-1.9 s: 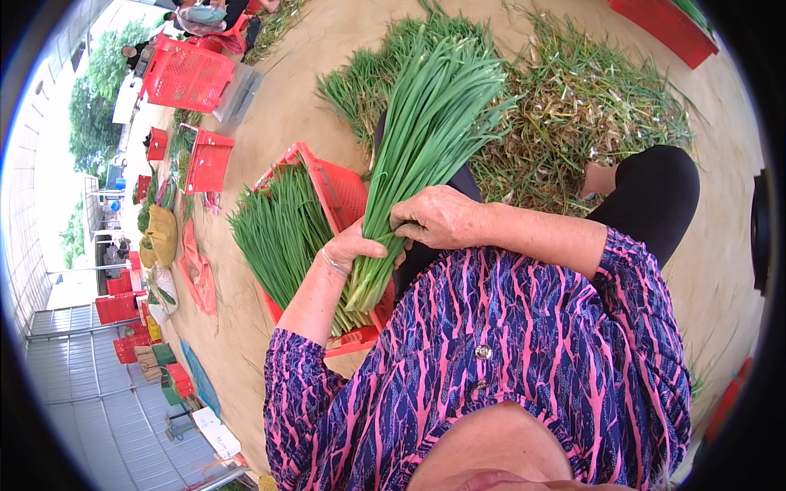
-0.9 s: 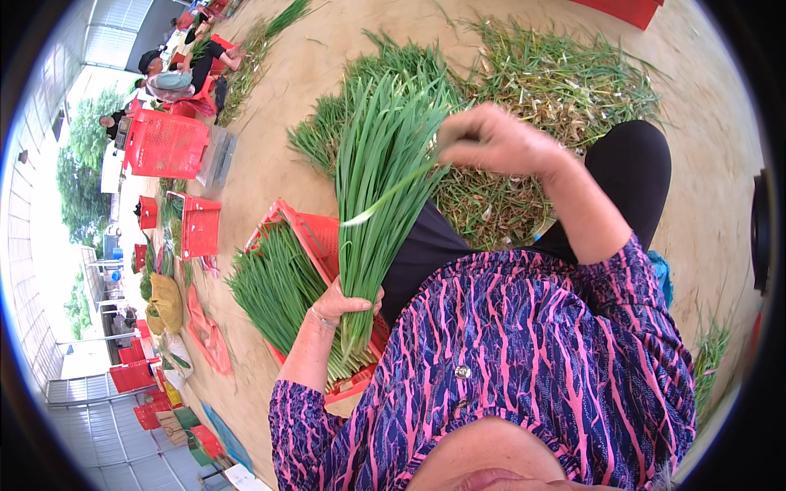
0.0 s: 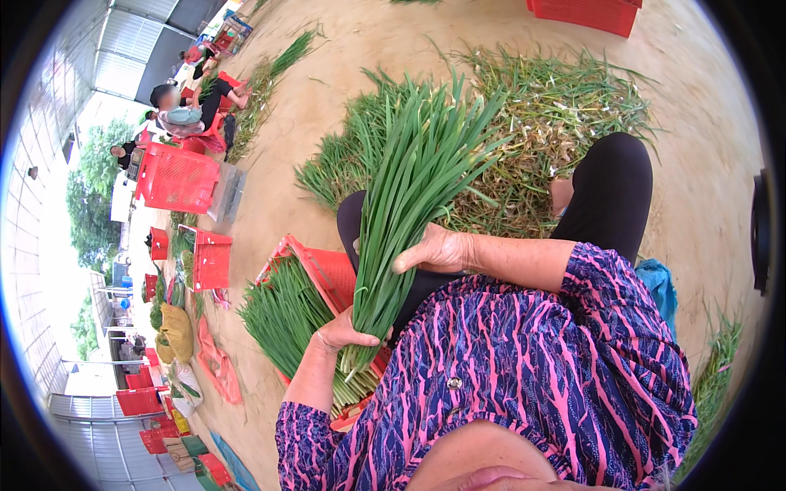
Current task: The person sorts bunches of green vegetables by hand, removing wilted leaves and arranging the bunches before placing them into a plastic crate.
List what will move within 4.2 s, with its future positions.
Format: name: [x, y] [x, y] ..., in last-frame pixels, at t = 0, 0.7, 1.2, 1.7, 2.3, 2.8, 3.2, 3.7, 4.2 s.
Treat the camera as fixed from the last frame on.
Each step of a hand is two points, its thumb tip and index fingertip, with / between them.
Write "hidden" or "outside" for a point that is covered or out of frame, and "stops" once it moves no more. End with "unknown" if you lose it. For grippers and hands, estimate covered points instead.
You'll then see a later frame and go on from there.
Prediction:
bunch of green garlic chives: [403, 215] [394, 224] [400, 228] [409, 228] [388, 233] [393, 231] stops
left hand: [379, 343]/[390, 319] [400, 298]/[411, 258] [406, 290]/[416, 257] [414, 286]/[419, 269] [396, 288]/[402, 276] [396, 290]/[405, 278] [401, 290]/[411, 274] [390, 291]/[399, 279] [397, 288]/[405, 276]
right hand: [397, 262]/[365, 232] [381, 277]/[379, 229] [452, 142]/[448, 133] [428, 180]/[424, 169] [514, 75]/[512, 98] [422, 166]/[431, 134] [421, 168]/[432, 158] [465, 98]/[472, 94] [421, 163]/[429, 155]

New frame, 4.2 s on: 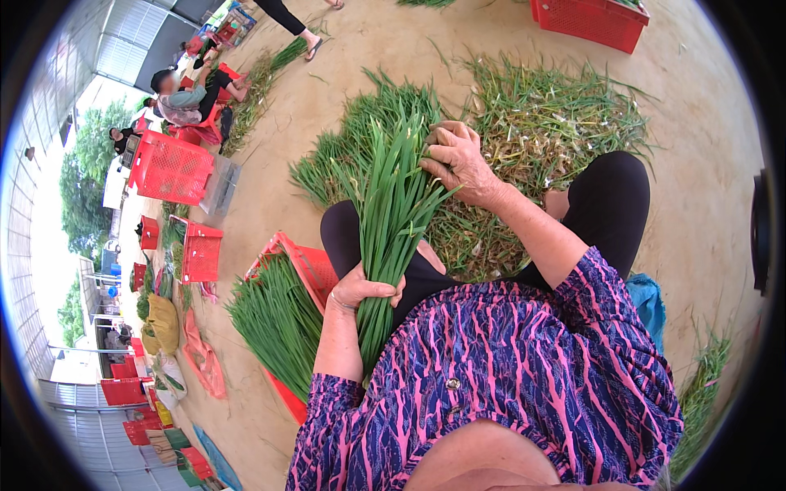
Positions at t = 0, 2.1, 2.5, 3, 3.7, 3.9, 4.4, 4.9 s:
bunch of green garlic chives: [389, 230] [371, 232] [371, 235] [369, 236] [376, 234] stops
left hand: [392, 290]/[400, 278] [369, 289]/[382, 283] [370, 288]/[384, 281] [365, 287]/[391, 241] [374, 286]/[387, 279] [375, 286]/[382, 284] [376, 286]/[385, 284] [377, 287]/[392, 278]
right hand: [423, 167]/[431, 160] [415, 185]/[417, 172] [416, 177]/[419, 184] [403, 183]/[401, 167] [401, 199]/[408, 190] [423, 165]/[427, 166] [424, 171]/[414, 151] [414, 172]/[414, 178]

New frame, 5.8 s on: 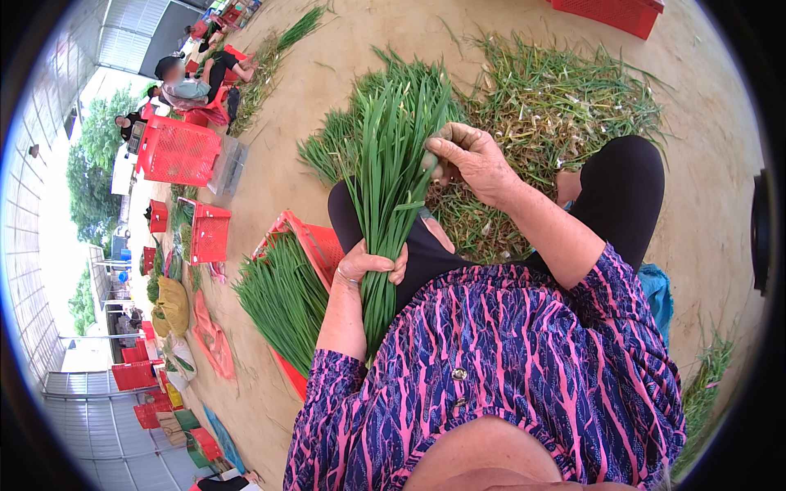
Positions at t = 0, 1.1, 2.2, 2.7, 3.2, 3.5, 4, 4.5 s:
bunch of green garlic chives: [388, 211] [395, 218] [410, 222] [412, 222] [419, 221] [418, 221] [414, 222] [409, 223]
left hand: [386, 268]/[401, 255] [401, 265]/[412, 239] [416, 267]/[424, 242] [417, 267]/[424, 245] [424, 268]/[433, 241] [424, 268]/[434, 241] [418, 267]/[425, 247] [414, 267]/[421, 246]
right hand: [432, 140]/[430, 147] [427, 185]/[433, 188] [414, 166]/[414, 171] [411, 166]/[414, 180] [416, 138]/[423, 154] [411, 164]/[418, 172] [428, 129]/[428, 138] [407, 189]/[420, 176]

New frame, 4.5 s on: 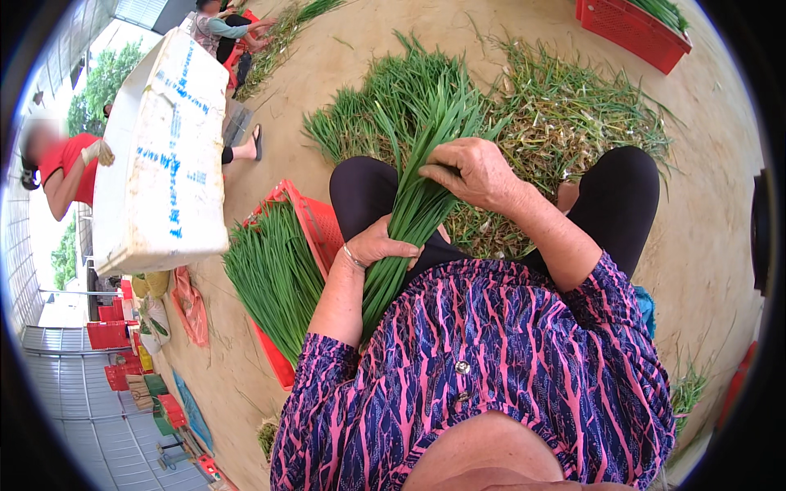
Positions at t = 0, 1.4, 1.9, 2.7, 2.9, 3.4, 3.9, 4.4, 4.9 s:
bunch of green garlic chives: [418, 209] [393, 215] [395, 214] [383, 208] [383, 207] [388, 208] [391, 203] [386, 205] [384, 206]
left hand: [418, 253]/[426, 233] [383, 274]/[394, 249] [384, 272]/[394, 249] [380, 261]/[388, 243] [382, 260]/[390, 241] [384, 263]/[392, 242] [390, 258]/[396, 240] [385, 260]/[390, 246] [383, 261]/[390, 244]
right hand: [425, 174]/[438, 163] [447, 141]/[444, 123] [445, 150]/[443, 151] [503, 88]/[505, 86] [461, 119]/[454, 114] [437, 152]/[443, 143] [482, 103]/[483, 113] [482, 113]/[480, 110] [446, 158]/[451, 130]

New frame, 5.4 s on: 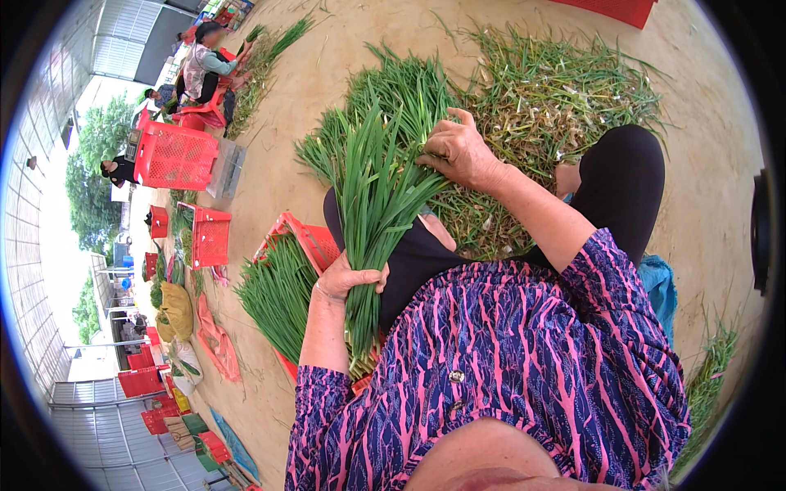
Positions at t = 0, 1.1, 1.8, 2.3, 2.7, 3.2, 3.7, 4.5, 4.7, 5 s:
left hand: [378, 277]/[385, 262] [374, 276]/[384, 259] [364, 273]/[374, 265] [366, 272]/[374, 266] [363, 273]/[373, 265] [360, 273]/[366, 272] [361, 272]/[369, 270] [362, 271]/[370, 268] stops
right hand: [422, 164]/[427, 154] [418, 156]/[420, 134] [461, 100]/[463, 96] [406, 175]/[413, 167] [407, 174]/[420, 173] [452, 102]/[472, 109] [406, 165]/[408, 133] [399, 175]/[393, 154] [402, 180]/[395, 164] [403, 181]/[398, 169]

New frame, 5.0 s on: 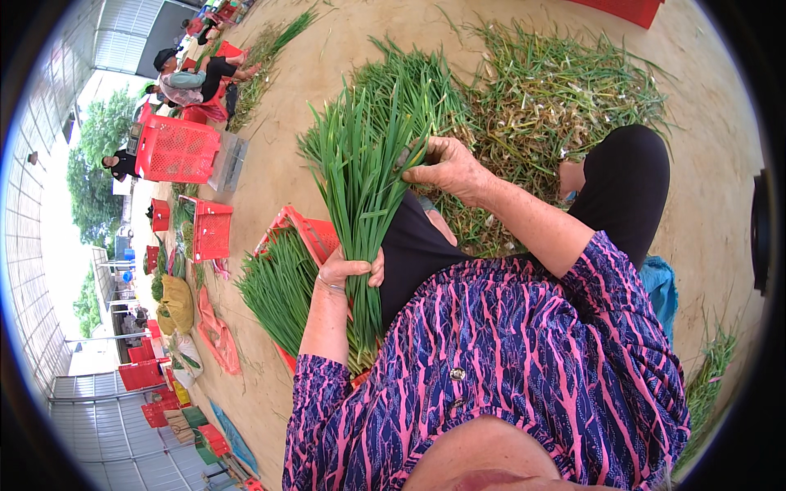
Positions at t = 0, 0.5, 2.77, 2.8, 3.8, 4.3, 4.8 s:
right hand: [406, 176]/[401, 163] [404, 178]/[401, 167] [440, 125]/[429, 118] [440, 123]/[430, 117] [453, 106]/[440, 93] [441, 105]/[435, 111] [465, 106]/[464, 101]

